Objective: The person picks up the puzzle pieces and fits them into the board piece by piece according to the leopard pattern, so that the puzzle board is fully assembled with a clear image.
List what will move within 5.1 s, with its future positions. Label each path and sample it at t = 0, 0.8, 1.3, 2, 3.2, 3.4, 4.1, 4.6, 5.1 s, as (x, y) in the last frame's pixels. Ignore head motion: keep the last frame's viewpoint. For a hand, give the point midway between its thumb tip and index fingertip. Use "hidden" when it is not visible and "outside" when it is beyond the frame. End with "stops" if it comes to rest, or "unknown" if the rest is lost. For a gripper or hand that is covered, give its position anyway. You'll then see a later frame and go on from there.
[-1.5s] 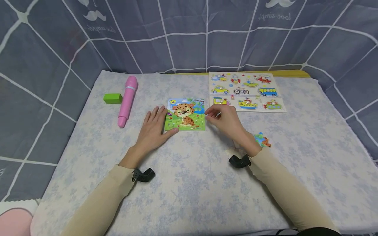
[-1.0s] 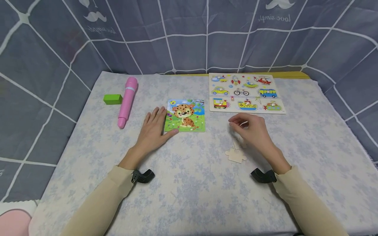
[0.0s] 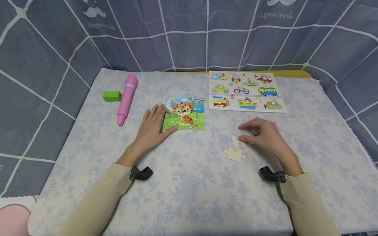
leopard face puzzle piece: (239, 142) (240, 141) (240, 135) (242, 137) (198, 115) (184, 110) (175, 112) stops
right hand: (239, 133) (239, 141) (240, 135) (239, 138) (200, 111) (189, 106) (174, 108) (173, 111) (173, 112)

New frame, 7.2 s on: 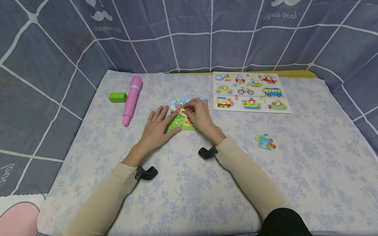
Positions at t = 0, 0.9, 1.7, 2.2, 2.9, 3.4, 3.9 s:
blue puzzle piece: (264, 140) (264, 140) (264, 140) (264, 140) (267, 141) (255, 126) (235, 114)
right hand: (182, 110) (188, 112) (245, 116) (261, 138) (264, 138) (254, 121) (234, 108)

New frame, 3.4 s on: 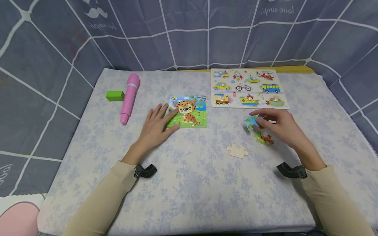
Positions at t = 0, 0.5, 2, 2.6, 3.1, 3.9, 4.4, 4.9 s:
blue puzzle piece: (253, 123) (233, 111) (219, 108) (201, 102) stops
right hand: (252, 118) (231, 105) (215, 110) (199, 94) (197, 98) (203, 103) (230, 112) (254, 121)

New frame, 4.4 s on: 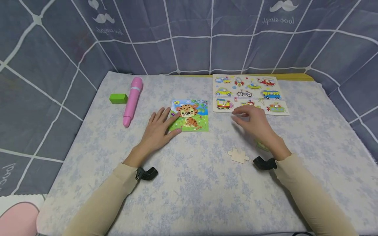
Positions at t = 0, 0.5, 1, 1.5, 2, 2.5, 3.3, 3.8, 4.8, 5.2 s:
green and orange leopard body puzzle piece: (262, 146) (262, 146) (265, 142) (263, 143) (259, 144) (230, 127) (187, 122) stops
right hand: (231, 116) (255, 125) (261, 144) (261, 146) (256, 141) (228, 123) (185, 118) (184, 123) (212, 131) (232, 145)

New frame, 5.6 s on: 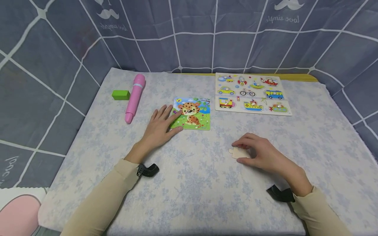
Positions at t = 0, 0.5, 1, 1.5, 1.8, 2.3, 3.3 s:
leopard forehead puzzle piece: (239, 153) (241, 147) (239, 141) (221, 122) (205, 109) (190, 103) (190, 105)
right hand: (233, 155) (238, 148) (236, 140) (220, 119) (206, 106) (191, 98) (195, 108)

